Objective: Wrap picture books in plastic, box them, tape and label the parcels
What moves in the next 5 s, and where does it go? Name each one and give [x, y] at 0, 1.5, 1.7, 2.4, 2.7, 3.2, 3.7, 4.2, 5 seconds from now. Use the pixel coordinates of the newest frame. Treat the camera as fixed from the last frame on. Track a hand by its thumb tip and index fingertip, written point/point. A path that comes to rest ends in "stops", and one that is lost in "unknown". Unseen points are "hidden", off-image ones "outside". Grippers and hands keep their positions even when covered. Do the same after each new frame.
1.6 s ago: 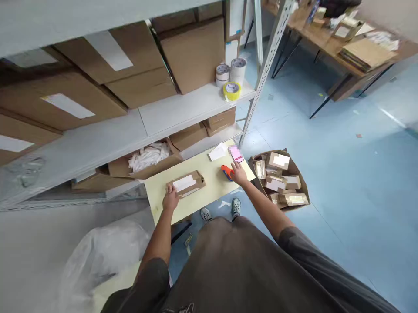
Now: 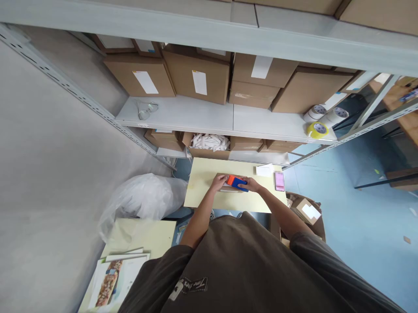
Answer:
small cardboard parcel: [232, 187] [230, 185] [233, 185] [251, 184] [243, 181] [231, 186] [248, 181] [234, 177] [242, 186]
orange and blue tape dispenser: [237, 183] [236, 181] [237, 181] [284, 193] [272, 186] [235, 178] [259, 180] [252, 180] [247, 184]
left hand: [228, 177]/[228, 177] [217, 178]/[214, 175] [220, 176]/[217, 175] [235, 178]/[232, 178] [227, 176]/[227, 179] [222, 171]/[224, 174] [238, 171]/[240, 176] [217, 169]/[218, 173] [233, 178]/[229, 176]
right hand: [238, 186]/[240, 185] [235, 183]/[241, 184] [235, 183]/[241, 183] [283, 195]/[290, 195] [271, 188]/[277, 188] [232, 181]/[240, 178] [260, 183]/[267, 184] [251, 182]/[258, 184] [243, 185]/[251, 184]

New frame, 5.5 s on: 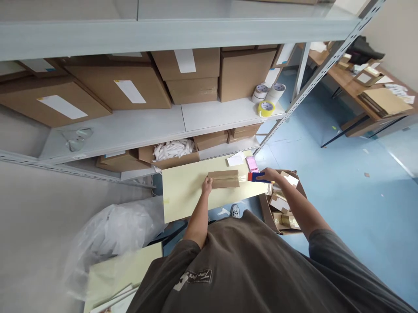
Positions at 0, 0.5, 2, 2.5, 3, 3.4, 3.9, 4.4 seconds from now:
small cardboard parcel: [223, 179] [204, 179] [197, 178] [197, 174] [203, 175] stops
orange and blue tape dispenser: [258, 177] [215, 170] [235, 182] stops
left hand: [211, 178]/[210, 176] [195, 166]/[196, 168] [188, 173]/[188, 174] [190, 175]/[189, 173] [200, 190]/[196, 185] [206, 172]/[205, 167] [229, 161]/[227, 162] unknown
right hand: [254, 179]/[261, 179] [210, 173]/[219, 171] [214, 176]/[214, 176] [204, 178]/[205, 169] [210, 191]/[210, 181] [230, 171]/[232, 161] [238, 170]/[237, 162] [237, 167]/[234, 160]

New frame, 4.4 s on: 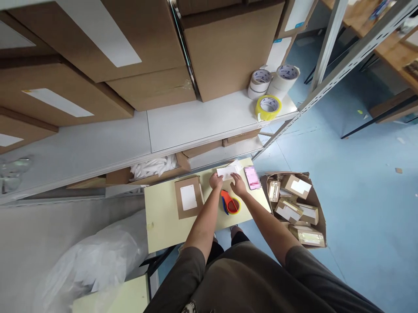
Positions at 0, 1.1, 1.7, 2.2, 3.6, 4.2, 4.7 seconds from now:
folded strip of white labels: [228, 171] [219, 186] [224, 185] [230, 174] stops
white shipping label: hidden hidden hidden [195, 191] [176, 210] [176, 213] [169, 214]
right hand: [232, 184]/[230, 174] [215, 188]/[218, 186] [226, 184]/[225, 183] [236, 178]/[232, 172] [182, 211]/[183, 207] [182, 216]/[183, 216] [175, 219]/[178, 220]

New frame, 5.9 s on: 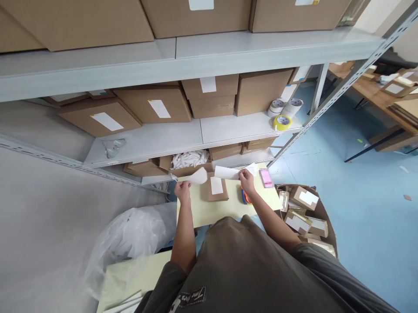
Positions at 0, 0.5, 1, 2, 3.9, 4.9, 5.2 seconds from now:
small cardboard parcel: [217, 186] [217, 186] [217, 186] [217, 186] [206, 185] [304, 207] [321, 214]
white shipping label: [227, 173] [223, 184] [205, 184] [219, 189] [200, 186] [331, 211] [354, 213]
white label backing paper: [195, 177] [184, 170] hidden hidden hidden hidden hidden
left hand: [187, 180]/[186, 182] [182, 167]/[182, 168] [178, 172]/[182, 175] [219, 191]/[216, 194] [202, 196]/[193, 187] [326, 213]/[327, 202] [353, 204]/[350, 194]
right hand: [239, 173]/[239, 176] [226, 182]/[227, 183] [206, 182]/[208, 183] [223, 194]/[225, 197] [205, 197]/[204, 191] [328, 220]/[326, 217] [358, 228]/[355, 226]

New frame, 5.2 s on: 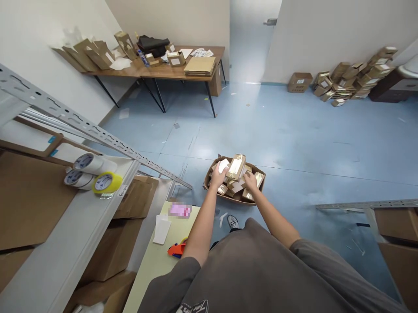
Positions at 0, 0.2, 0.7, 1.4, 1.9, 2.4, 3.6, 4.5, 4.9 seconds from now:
orange and blue tape dispenser: [178, 250] [178, 250] [178, 250] [178, 250] [187, 248] [181, 261] outside [55, 282] [41, 293]
left hand: [226, 168]/[220, 161] [216, 173]/[212, 167] [166, 226]/[159, 218] outside [186, 281]/[178, 276] [175, 295]/[169, 289] outside outside outside
right hand: [244, 173]/[244, 170] [239, 172]/[239, 169] [179, 216]/[177, 206] [142, 302]/[133, 291] [191, 260]/[188, 253] [186, 268]/[184, 263] outside [74, 272]/[60, 273] [86, 271]/[69, 270]

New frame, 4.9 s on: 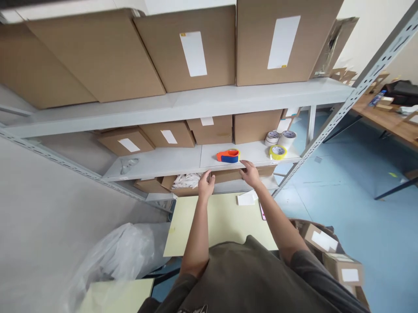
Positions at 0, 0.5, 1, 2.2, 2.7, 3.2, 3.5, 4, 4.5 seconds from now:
white picture book with colorful illustration: outside outside outside outside outside outside outside outside [140, 251]
left hand: [214, 176]/[212, 170] [211, 195]/[210, 189] [185, 223]/[180, 216] outside outside outside outside outside [133, 291]/[133, 273]
right hand: [240, 170]/[238, 162] [238, 187]/[237, 181] [209, 202]/[206, 195] outside outside outside outside outside [159, 260]/[160, 243]

